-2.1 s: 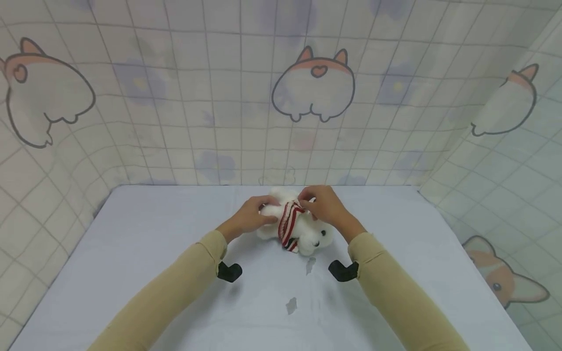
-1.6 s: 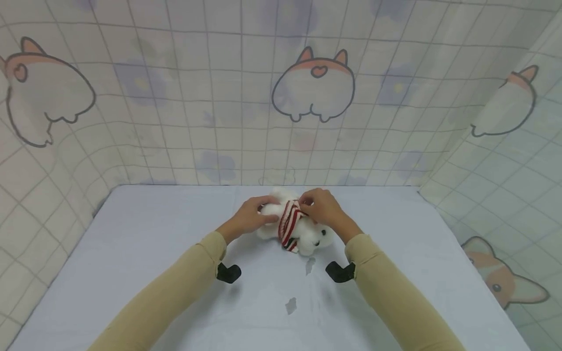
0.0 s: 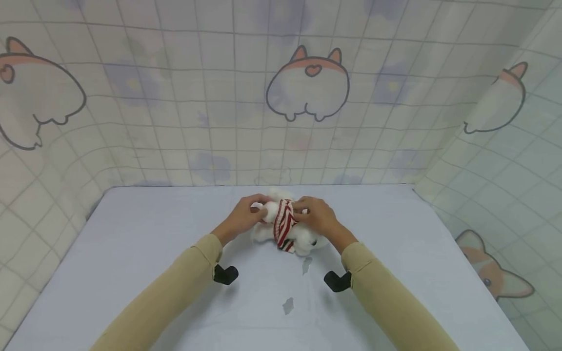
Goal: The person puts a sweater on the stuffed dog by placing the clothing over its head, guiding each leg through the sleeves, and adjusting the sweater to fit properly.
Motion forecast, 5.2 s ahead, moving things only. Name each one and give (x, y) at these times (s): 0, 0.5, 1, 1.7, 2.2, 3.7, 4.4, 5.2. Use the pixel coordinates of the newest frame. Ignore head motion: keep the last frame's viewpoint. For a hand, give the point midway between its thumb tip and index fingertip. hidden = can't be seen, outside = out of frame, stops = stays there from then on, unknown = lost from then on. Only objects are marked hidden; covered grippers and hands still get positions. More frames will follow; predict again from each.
left hand: (270, 206) (275, 207) (283, 208) (283, 210) (281, 208) (265, 210) (265, 207) (286, 199)

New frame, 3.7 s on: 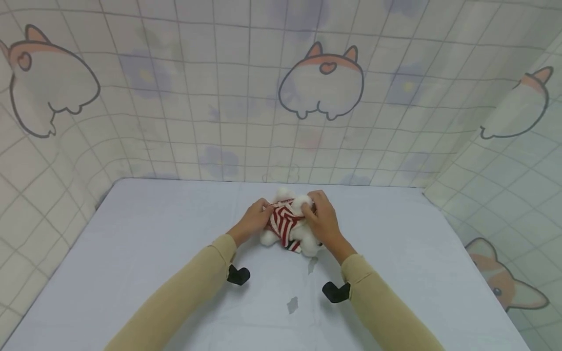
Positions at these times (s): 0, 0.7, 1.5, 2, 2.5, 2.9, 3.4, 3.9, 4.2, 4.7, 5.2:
white stuffed dog: (292, 223) (293, 222) (298, 225) (299, 225) (297, 225) (296, 226) (295, 225) (299, 226) (298, 228) (299, 219) (300, 204)
left hand: (273, 208) (273, 205) (295, 198) (298, 204) (294, 201) (289, 216) (286, 216) (290, 210) (290, 209) (290, 200) (295, 189)
right hand: (304, 202) (304, 198) (309, 207) (306, 211) (306, 212) (306, 213) (306, 213) (320, 219) (320, 225) (319, 216) (314, 196)

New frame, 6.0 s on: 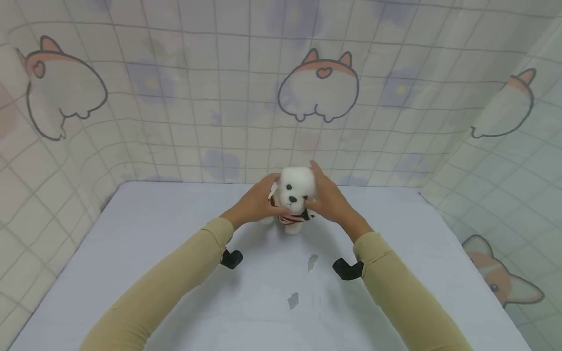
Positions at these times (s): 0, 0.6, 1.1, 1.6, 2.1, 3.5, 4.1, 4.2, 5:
white stuffed dog: (293, 201) (285, 201) (284, 201) (284, 201) (283, 201) (288, 206) (285, 212) stops
left hand: (286, 192) (280, 188) (294, 183) (291, 184) (286, 177) (267, 194) (264, 209) (264, 209) (276, 196)
right hand: (305, 183) (294, 191) (292, 197) (294, 206) (299, 214) (313, 199) (307, 205) stops

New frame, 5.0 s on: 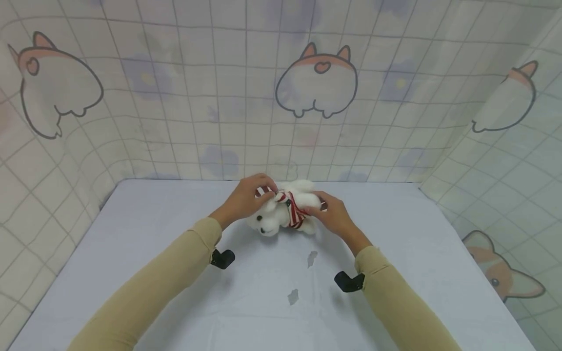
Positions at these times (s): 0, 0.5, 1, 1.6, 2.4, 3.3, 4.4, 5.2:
left hand: (275, 193) (280, 201) (285, 201) (284, 203) (277, 205) (284, 209) (290, 203) (283, 197)

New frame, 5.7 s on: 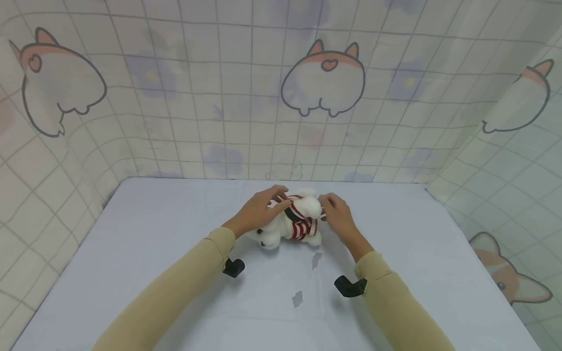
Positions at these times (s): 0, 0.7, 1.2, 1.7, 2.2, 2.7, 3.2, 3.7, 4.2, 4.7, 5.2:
white stuffed dog: (288, 219) (285, 219) (285, 218) (289, 205) (289, 205) (289, 207) (286, 203) (285, 200) (285, 198) (285, 199) (285, 204)
red and white striped sweater: (299, 220) (297, 218) (298, 217) (295, 207) (288, 211) (287, 214) (286, 206) (284, 206) (284, 205) (285, 208) (284, 215)
left hand: (289, 196) (265, 208) (268, 209) (269, 192) (279, 186) (286, 192) (285, 188) (277, 203) (276, 213) (273, 217) (268, 223)
right hand: (317, 198) (310, 185) (308, 187) (318, 178) (309, 198) (299, 220) (291, 224) (292, 209) (293, 214) (298, 219) (296, 227)

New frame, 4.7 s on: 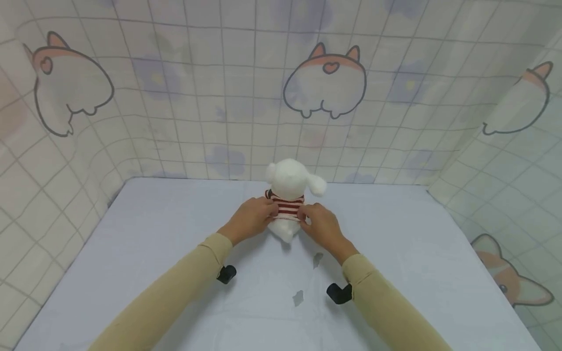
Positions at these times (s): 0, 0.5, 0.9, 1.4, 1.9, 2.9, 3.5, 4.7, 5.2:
white stuffed dog: (287, 199) (287, 204) (285, 206) (286, 198) (287, 201) (286, 197) (298, 199) (311, 204) (309, 206)
red and white striped sweater: (286, 208) (285, 215) (284, 221) (285, 210) (285, 214) (285, 212) (291, 212) (306, 216) (303, 217)
left hand: (275, 216) (270, 222) (266, 227) (275, 215) (278, 221) (272, 207) (279, 204) (280, 193) (288, 203)
right hand: (299, 219) (297, 227) (297, 232) (295, 210) (291, 219) (293, 208) (292, 201) (311, 209) (310, 212)

